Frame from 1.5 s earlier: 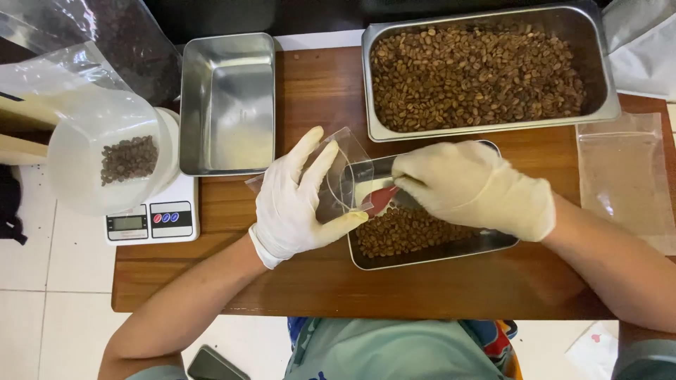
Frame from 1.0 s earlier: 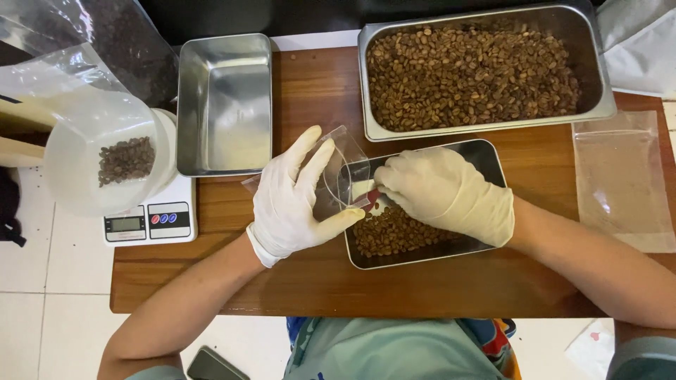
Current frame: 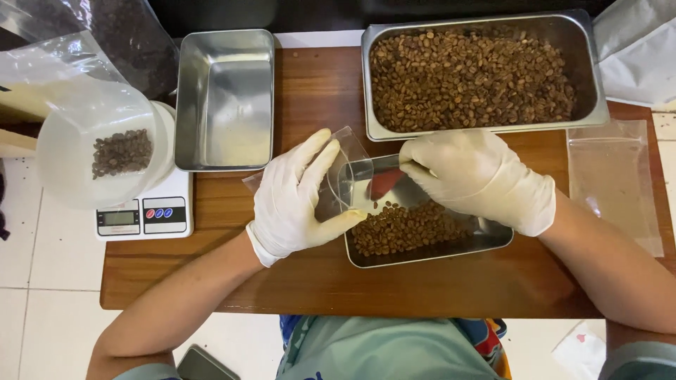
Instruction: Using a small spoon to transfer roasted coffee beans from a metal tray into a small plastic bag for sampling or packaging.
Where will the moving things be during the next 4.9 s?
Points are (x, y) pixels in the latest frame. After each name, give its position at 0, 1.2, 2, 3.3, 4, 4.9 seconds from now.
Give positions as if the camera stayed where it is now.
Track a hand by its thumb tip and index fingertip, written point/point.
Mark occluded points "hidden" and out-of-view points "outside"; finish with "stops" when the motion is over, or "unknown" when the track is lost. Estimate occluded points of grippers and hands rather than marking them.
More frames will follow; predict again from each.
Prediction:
small red spoon: (387, 182) (374, 189) (376, 200) (374, 190) (383, 197) (401, 179)
right hand: (413, 159)/(426, 173) (385, 183)/(403, 179) (388, 186)/(401, 187) (390, 188)/(405, 182) (401, 182)/(415, 190) (444, 161)/(456, 180)

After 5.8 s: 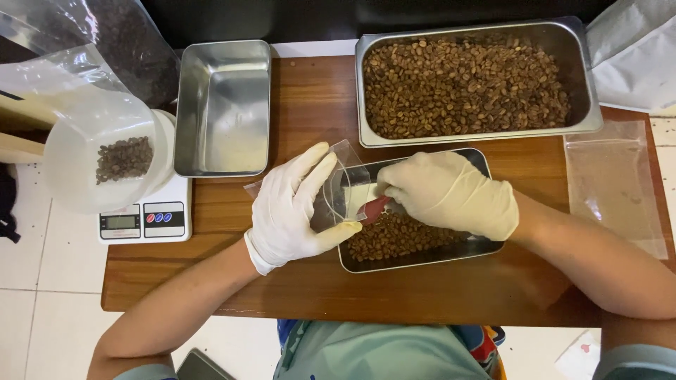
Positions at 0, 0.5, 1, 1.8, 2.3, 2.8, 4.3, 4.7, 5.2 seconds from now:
small red spoon: (376, 207) (386, 159) (406, 182) (373, 206) (399, 166) (403, 171) (392, 146) (400, 195) (395, 198)
right hand: (393, 189)/(389, 197) (432, 144)/(420, 152) (439, 181)/(443, 192) (400, 193)/(404, 202) (433, 150)/(445, 172) (469, 177)/(461, 190) (447, 146)/(438, 154) (413, 194)/(425, 188) (419, 192)/(417, 195)

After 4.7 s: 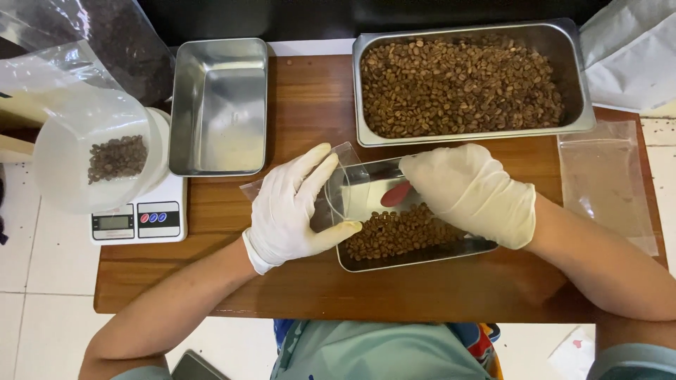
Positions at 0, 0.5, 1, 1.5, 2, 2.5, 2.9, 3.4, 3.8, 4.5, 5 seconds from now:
small red spoon: (398, 193) (394, 197) (405, 157) (404, 166) (381, 200) (390, 178) (369, 164) (383, 166) (394, 166) (374, 204) (381, 214)
right hand: (411, 193)/(423, 187) (418, 191)/(415, 194) (457, 146)/(455, 161) (468, 195)/(445, 167) (387, 207)/(402, 196) (414, 171)/(425, 175) (424, 152)/(422, 170) (432, 157)/(431, 177) (446, 160)/(441, 174) (400, 196)/(402, 197) (401, 196)/(415, 205)

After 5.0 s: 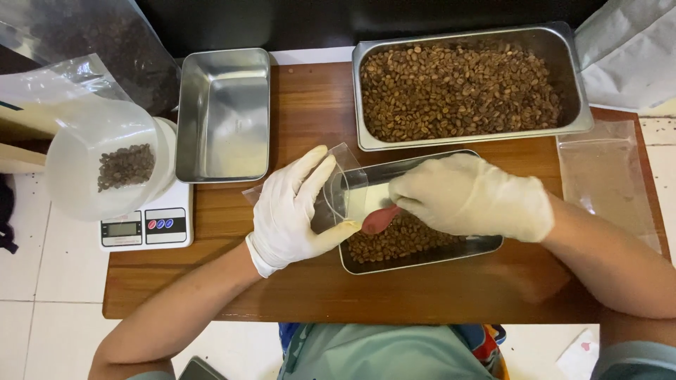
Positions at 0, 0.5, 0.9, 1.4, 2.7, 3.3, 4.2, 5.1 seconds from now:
small red spoon: (382, 217) (368, 166) (373, 200) (367, 212) (380, 198) (362, 203) (364, 198) (367, 214)
right hand: (402, 199)/(416, 208) (403, 172)/(417, 178) (386, 206)/(412, 200) (396, 200)/(398, 207) (412, 185)/(427, 200) (389, 194)/(394, 198) (386, 191)/(401, 195) (389, 202)/(394, 207)

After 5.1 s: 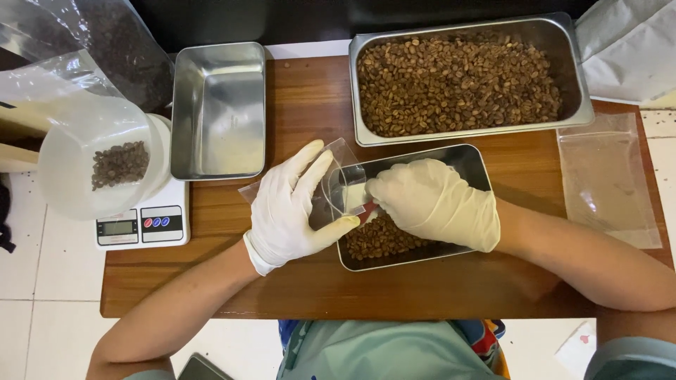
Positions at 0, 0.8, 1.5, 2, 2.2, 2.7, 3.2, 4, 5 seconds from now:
small red spoon: (367, 210) (359, 198) (365, 205) (392, 167) (390, 178) (362, 198) (367, 210) (378, 167) (366, 208)
right hand: (389, 198)/(394, 203) (380, 188)/(387, 190) (382, 192)/(392, 207) (425, 151)/(432, 174) (434, 161)/(442, 180) (387, 188)/(398, 192) (379, 193)/(389, 195) (404, 156)/(413, 158) (381, 192)/(387, 194)

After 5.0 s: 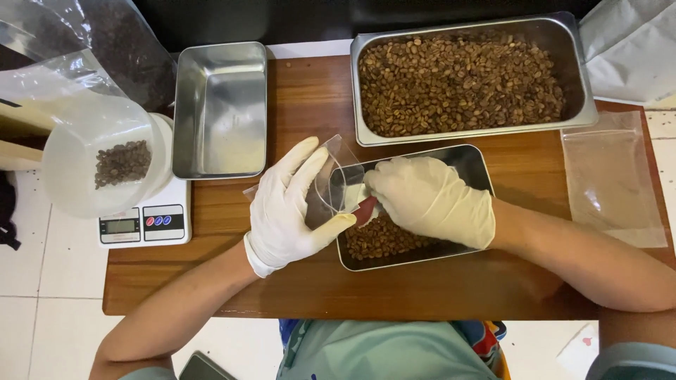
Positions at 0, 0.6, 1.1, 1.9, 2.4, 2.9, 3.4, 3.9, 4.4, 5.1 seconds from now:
small red spoon: (365, 209) (366, 213) (373, 197) (376, 191) (363, 204) (401, 142) (387, 147) (453, 185) (455, 186) (471, 213)
left hand: (354, 213)/(321, 153) (354, 213)/(320, 151) (355, 213)/(321, 152) (360, 214)/(325, 155) (359, 212)/(324, 154) (359, 214)/(325, 151) (363, 218)/(329, 157) (361, 220)/(331, 160) (360, 216)/(330, 156) (364, 219)/(338, 159)
right hand: (381, 193)/(387, 196) (376, 196)/(391, 199) (387, 174)/(399, 186) (391, 164)/(415, 190) (374, 191)/(378, 195) (430, 126)/(435, 143) (413, 136)/(414, 150) (473, 184)/(478, 179) (477, 167)/(485, 181) (478, 194)/(479, 178)

